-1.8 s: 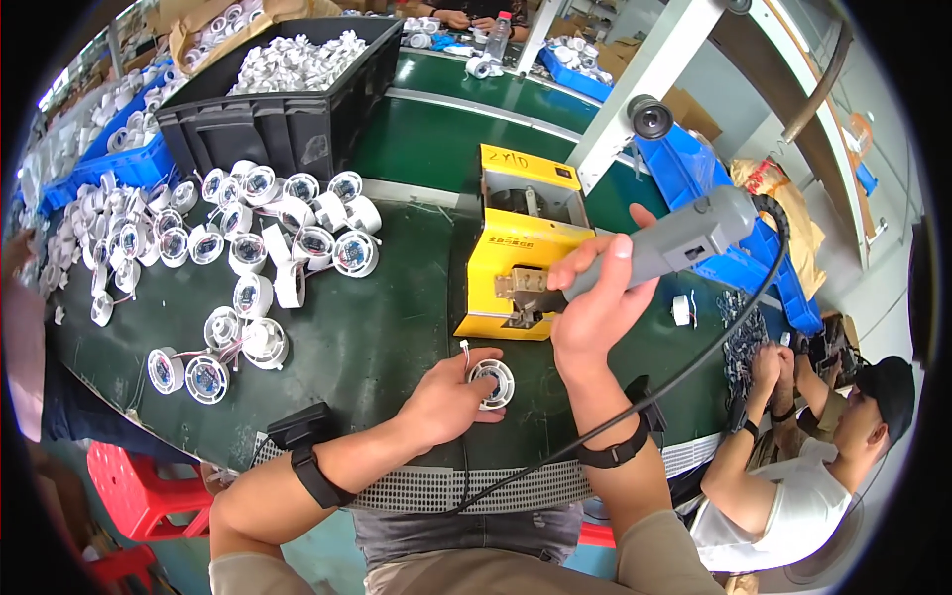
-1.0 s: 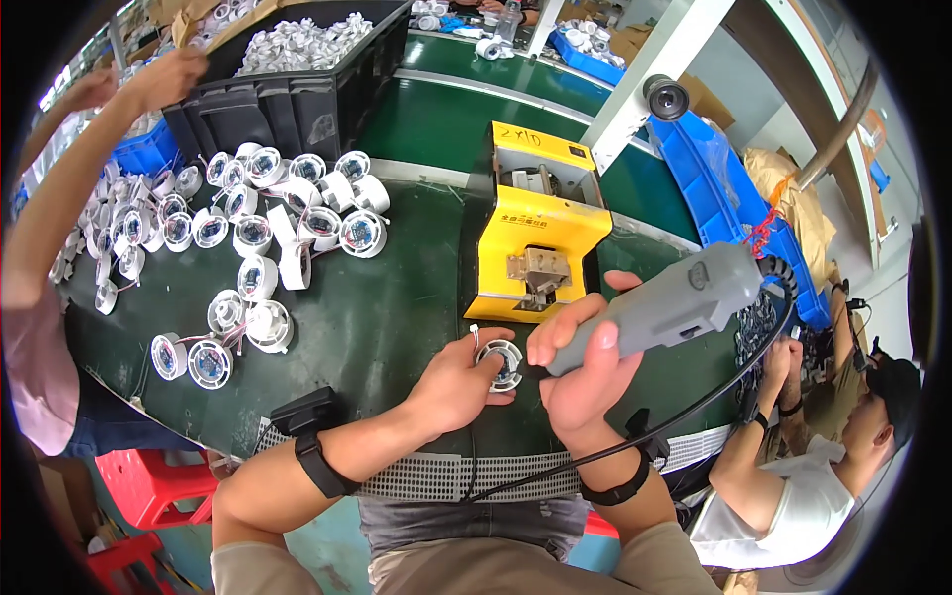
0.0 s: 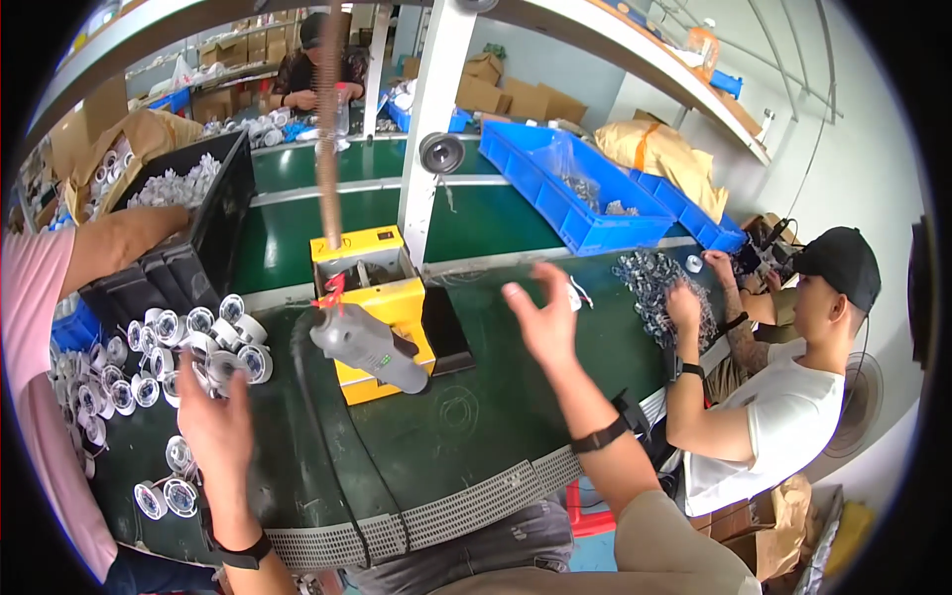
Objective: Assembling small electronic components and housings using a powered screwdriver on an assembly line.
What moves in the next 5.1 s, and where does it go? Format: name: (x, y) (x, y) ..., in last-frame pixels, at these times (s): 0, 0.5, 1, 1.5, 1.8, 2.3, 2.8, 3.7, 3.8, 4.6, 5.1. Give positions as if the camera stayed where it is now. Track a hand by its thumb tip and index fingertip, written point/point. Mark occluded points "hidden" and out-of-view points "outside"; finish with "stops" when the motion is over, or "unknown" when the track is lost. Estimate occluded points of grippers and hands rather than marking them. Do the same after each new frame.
gray electric screwdriver: (369, 348) (369, 348) (369, 348) (369, 348) (369, 348) (369, 348) (369, 348) (369, 348) (298, 334) (489, 253) (499, 328)
white round housing with wires: (574, 295) (460, 409) (396, 435) (385, 424) (390, 425) (381, 417) (398, 428) (403, 451) (403, 449) (402, 430) (397, 426)
left hand: (225, 374)/(187, 350) (393, 442)/(402, 442) (383, 420)/(403, 416) (360, 404)/(385, 391) (379, 418)/(387, 390) (358, 407)/(373, 385) (384, 425)/(390, 389) (393, 431)/(402, 413) (389, 430)/(398, 412) (393, 425)/(397, 405) (387, 420)/(393, 403)
right hand: (509, 292)/(540, 267) (457, 438)/(451, 387) (430, 409)/(419, 406) (427, 423)/(431, 422) (420, 430)/(426, 431) (427, 417)/(424, 391) (421, 433)/(412, 416) (323, 404)/(339, 318) (297, 397)/(310, 314) (395, 287)/(418, 256) (401, 369)/(421, 324)

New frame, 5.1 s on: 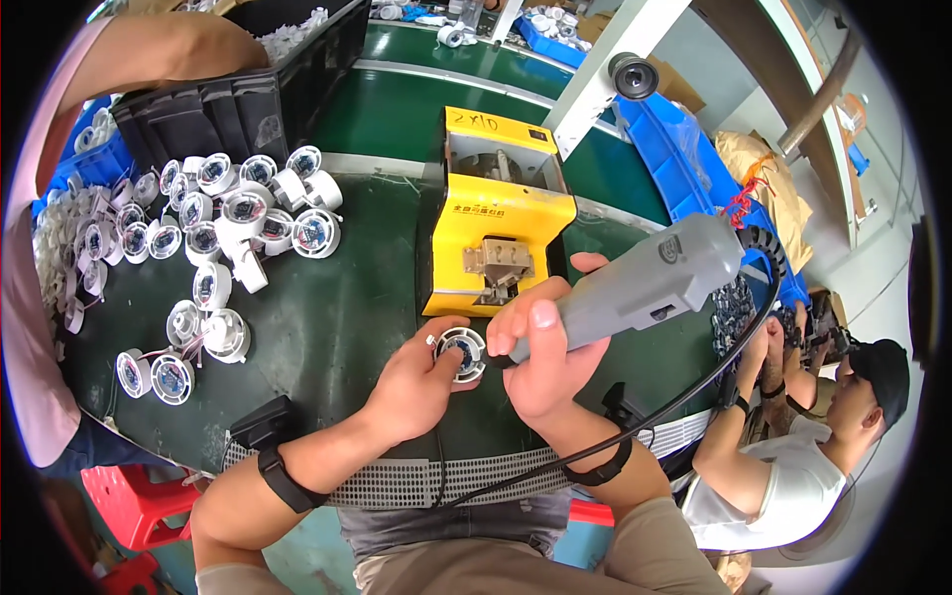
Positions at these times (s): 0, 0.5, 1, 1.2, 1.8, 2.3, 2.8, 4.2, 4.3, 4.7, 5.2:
gray electric screwdriver: (632, 290) (617, 295) (610, 302) (625, 285) (429, 205) stops
white round housing with wires: (460, 356) (463, 356) (463, 354) (399, 327) (281, 213) stops
white round housing with wires: hidden hidden hidden hidden (615, 266) (473, 360) (463, 361) (461, 346) (471, 355) (479, 371) (481, 372)
left hand: (458, 348)/(467, 329) (458, 349)/(467, 330) (464, 346)/(472, 327) (389, 324)/(402, 292) (420, 434)/(431, 396) (478, 385)/(499, 326) (470, 399)/(488, 325) (458, 348)/(472, 303) (473, 368)/(495, 311) (483, 390)/(508, 320) (491, 383)/(498, 325)
right hand: (538, 302)/(570, 254) (519, 316)/(553, 259) (507, 332)/(540, 277) (581, 334)/(577, 254) (619, 269)/(616, 251) (533, 345)/(500, 328) (533, 359)/(516, 360) (513, 385)/(511, 353) (512, 379)/(506, 363) (499, 382)/(502, 356) (495, 364)/(494, 343)

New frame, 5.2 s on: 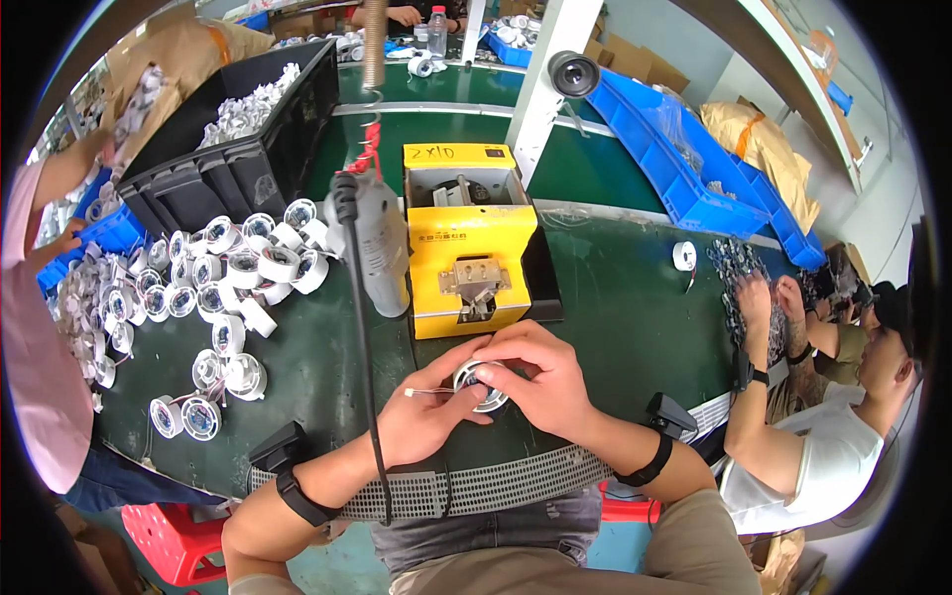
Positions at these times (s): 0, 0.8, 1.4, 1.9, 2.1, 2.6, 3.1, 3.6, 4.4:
gray electric screwdriver: (376, 242) (568, 192) (566, 195) (548, 289) (545, 291) (535, 298) (372, 248) stops
white round housing with wires: (480, 385) (473, 377) (470, 374) (466, 373) (464, 374) (464, 375) (380, 359) (294, 310) (294, 310)
white round housing with wires: (684, 256) (684, 256) (684, 256) (684, 256) (684, 256) (684, 256) (684, 256) (660, 247) (457, 378)
left hand: (486, 394)/(489, 339) (471, 376)/(478, 347) (465, 371)/(472, 348) (464, 366)/(471, 352) (464, 367)/(469, 354) (463, 367)/(468, 354) (375, 359)/(385, 336) (403, 421)/(394, 417) (469, 415)/(474, 357)
right hand: (488, 376)/(483, 356) (517, 202)/(554, 155) (518, 207)/(536, 183) (503, 314)/(520, 262) (501, 315)/(518, 262) (489, 326)/(506, 275) (569, 340)/(548, 257) (646, 252)/(672, 235) (509, 380)/(498, 377)

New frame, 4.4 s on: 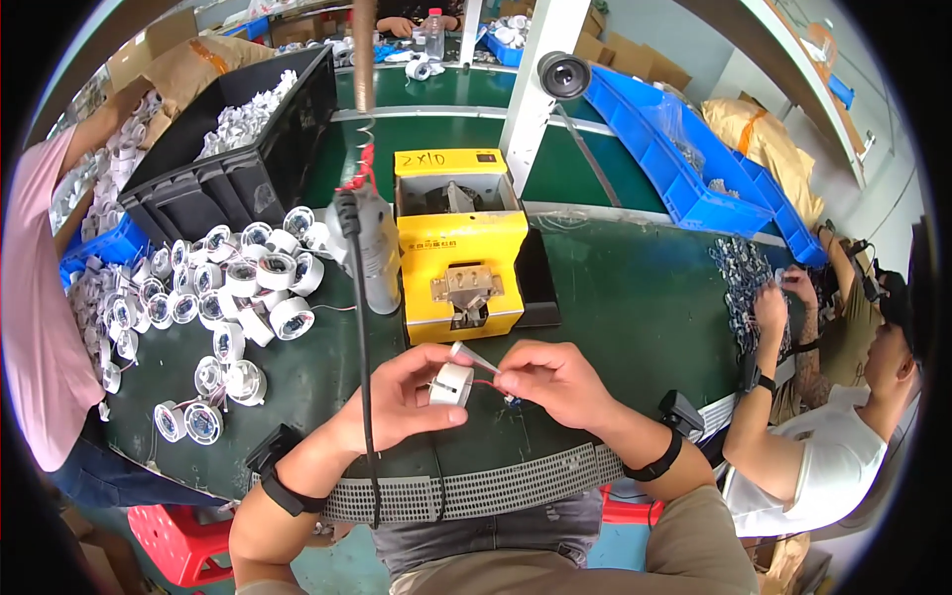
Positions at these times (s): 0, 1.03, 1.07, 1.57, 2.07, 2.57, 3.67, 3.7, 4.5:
gray electric screwdriver: (372, 248) (372, 248) (372, 248) (372, 248) (372, 248) (548, 242) (540, 289) (537, 289) (519, 295)
left hand: (464, 421)/(469, 363) (436, 364)/(452, 334) (439, 367)/(454, 334) (463, 395)/(481, 338) (470, 381)/(478, 353) (459, 375)/(463, 358) (451, 364)/(458, 355) stops
right hand: (505, 387)/(493, 383) (499, 384)/(498, 363) (496, 390)/(492, 368) (488, 399)/(493, 378) (478, 366)/(486, 329) (494, 268)/(527, 192) (505, 309)/(511, 258) (500, 314)/(506, 262) (474, 330)/(480, 277)

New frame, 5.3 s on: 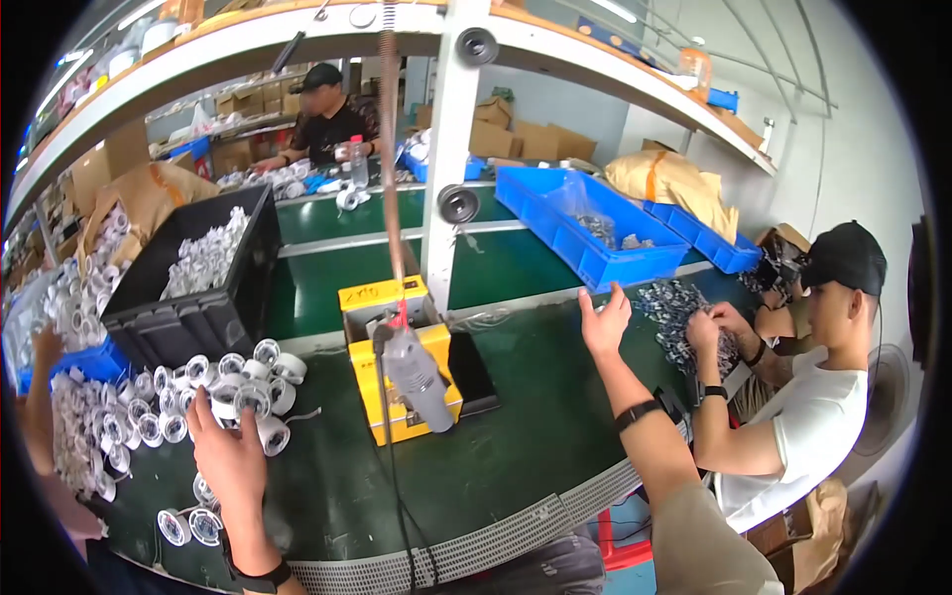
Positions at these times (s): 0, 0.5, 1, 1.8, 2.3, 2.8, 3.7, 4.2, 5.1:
gray electric screwdriver: (415, 376) (415, 376) (415, 376) (415, 376) (415, 376) (415, 376) (415, 376) (349, 364) (499, 305)
white round housing with wires: (250, 402) (310, 405) stops
white round housing with wires: (511, 393) (502, 414) (422, 471) (410, 478) (421, 478) (412, 463) (421, 471) (425, 486) (417, 468)
left hand: (241, 415)/(199, 389) (405, 480)/(407, 470) (424, 475)/(426, 447) (382, 445)/(428, 474) (398, 457)/(433, 456) (401, 454)/(408, 427) (433, 472)/(429, 442) (427, 476)/(438, 459) (422, 462)/(428, 447)
right hand: (584, 293)/(617, 284) (485, 442)/(493, 395) (446, 472)/(429, 454) (451, 485)/(452, 484) (439, 489)/(443, 484) (450, 479)/(444, 471) (438, 469)/(430, 449) (329, 416)/(339, 348) (438, 322)/(441, 304)

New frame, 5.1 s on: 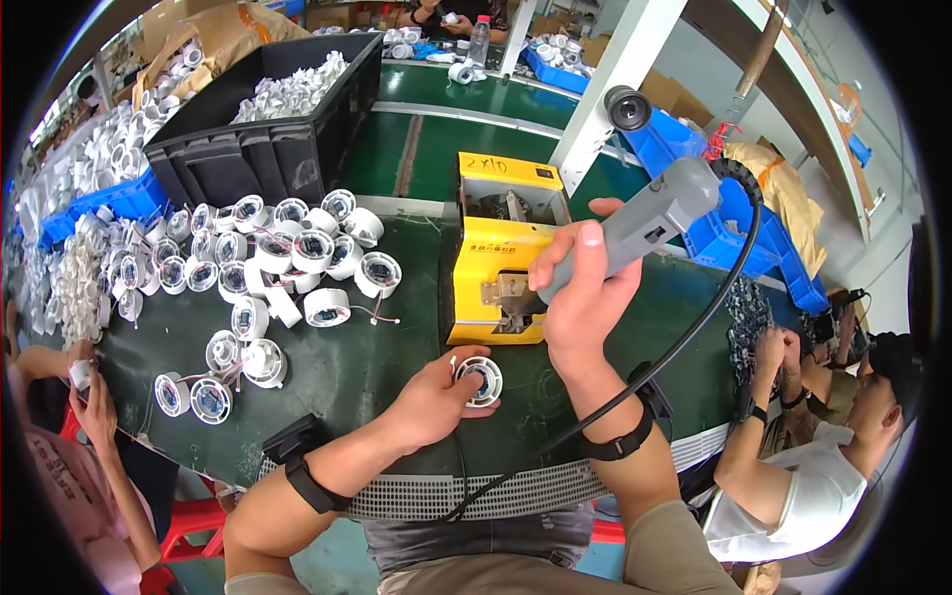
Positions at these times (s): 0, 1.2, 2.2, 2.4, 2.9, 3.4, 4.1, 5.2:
gray electric screwdriver: (632, 231) (634, 278) (559, 316) (420, 250) stops
white round housing with wires: (478, 381) (474, 375) (466, 384) (326, 290) (222, 239) stops
white round housing with wires: hidden (667, 291) (667, 291) (667, 291) (593, 340) (494, 397) (483, 388) (491, 391)
left hand: (481, 375)/(489, 357) (476, 368)/(485, 354) (471, 368)/(481, 361) (340, 313)/(319, 272) (500, 449)/(508, 399) (488, 431)/(500, 368) (473, 424)/(509, 361) (481, 360)/(512, 358)
right hand: (589, 224)/(588, 204) (592, 276)/(583, 252) (524, 366)/(506, 306) (615, 279)/(615, 247) (591, 340)/(607, 324) (535, 386)/(526, 348) (534, 386)/(517, 373) (519, 392)/(527, 381)

